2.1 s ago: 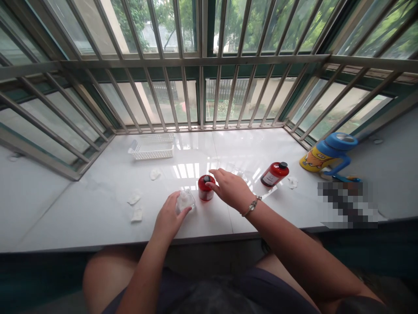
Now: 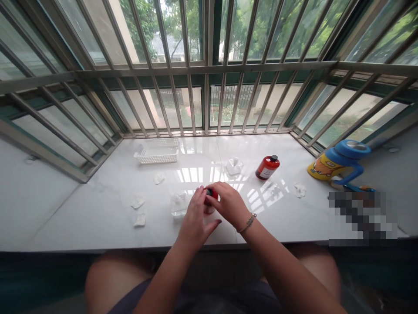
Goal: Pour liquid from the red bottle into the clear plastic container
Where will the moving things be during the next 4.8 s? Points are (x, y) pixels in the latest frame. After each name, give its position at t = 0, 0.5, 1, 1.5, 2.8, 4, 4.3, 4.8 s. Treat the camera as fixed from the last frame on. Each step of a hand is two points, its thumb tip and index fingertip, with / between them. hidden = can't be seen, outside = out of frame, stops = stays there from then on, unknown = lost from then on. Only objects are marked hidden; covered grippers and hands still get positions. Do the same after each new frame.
red bottle with white label: (210, 199) (218, 214) stops
black bottle cap: (210, 192) (216, 209) (216, 210) (216, 210) (215, 210) (262, 205) (265, 203) (267, 204)
left hand: (217, 217)/(207, 192) (224, 217)/(216, 198) (226, 220)/(217, 205) (225, 218)/(210, 197) (221, 216)/(212, 197) (227, 221)/(215, 198) stops
right hand: (207, 196)/(206, 193) (217, 212)/(212, 208) (228, 213)/(227, 203) (218, 214)/(212, 204) (220, 214)/(208, 205) (257, 203)/(259, 203) (263, 203)/(266, 207) (260, 203)/(265, 197)

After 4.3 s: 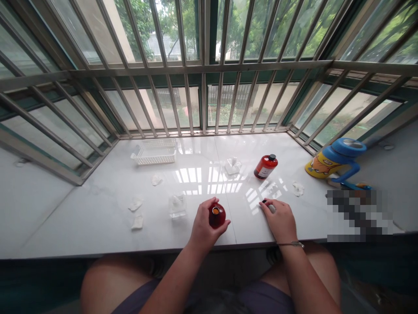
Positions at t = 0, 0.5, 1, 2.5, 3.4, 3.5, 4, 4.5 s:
right hand: (262, 202)/(266, 207) (259, 203)/(265, 197) (262, 203)/(265, 197) (266, 204)/(265, 197) (265, 204)/(265, 198) stops

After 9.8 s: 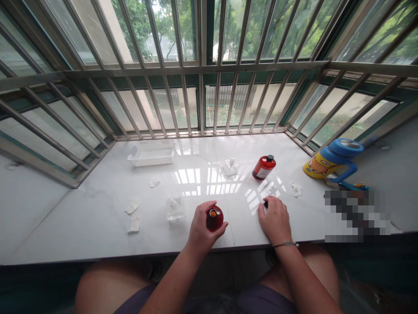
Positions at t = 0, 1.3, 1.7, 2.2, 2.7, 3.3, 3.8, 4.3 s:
red bottle with white label: (214, 218) hidden (215, 218) (215, 218) (214, 218) (212, 219) (212, 219) (216, 208)
right hand: (262, 205)/(264, 200) (262, 205)/(263, 200) (262, 205)/(263, 200) (262, 205)/(263, 200) (262, 205)/(264, 200) (261, 205)/(263, 200) (230, 233)/(241, 208) (213, 218)/(223, 195)

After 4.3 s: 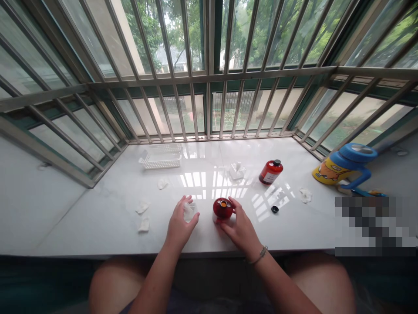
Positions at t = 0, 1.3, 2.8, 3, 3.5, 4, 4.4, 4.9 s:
red bottle with white label: (223, 210) (230, 201) stops
clear square plastic container: (189, 212) (210, 226) stops
white pump top with tube: (188, 208) (210, 219) stops
left hand: (196, 213)/(192, 201) (217, 229)/(214, 218) (221, 228)/(215, 216) (221, 229)/(210, 216) (221, 230)/(211, 214) (221, 230)/(210, 216) (221, 230)/(212, 215) (221, 229)/(214, 217)
right hand: (220, 221)/(229, 198) (215, 238)/(215, 229) (218, 226)/(218, 212) (222, 229)/(221, 213) (221, 231)/(220, 215) stops

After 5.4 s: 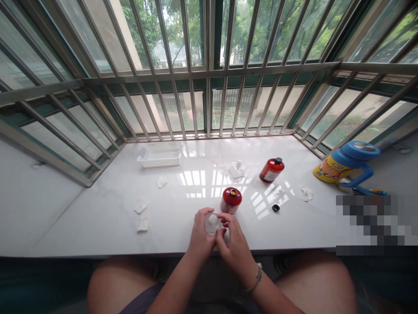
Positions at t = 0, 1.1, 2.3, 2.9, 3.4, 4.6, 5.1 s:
white pump top with tube: (213, 220) (214, 220) (225, 224) (234, 230) (259, 222) (309, 206) (315, 205)
left hand: (220, 229)/(213, 212) (221, 228)/(212, 213) (221, 228)/(212, 214) (220, 230)/(211, 214) (220, 228)/(212, 213) (220, 228)/(212, 213) (212, 234)/(207, 210)
right hand: (221, 231)/(218, 217) (216, 226)/(217, 211) (224, 228)/(228, 214) (230, 233)/(233, 220) (253, 224)/(254, 216) (300, 203)/(303, 199) (227, 240)/(226, 222)

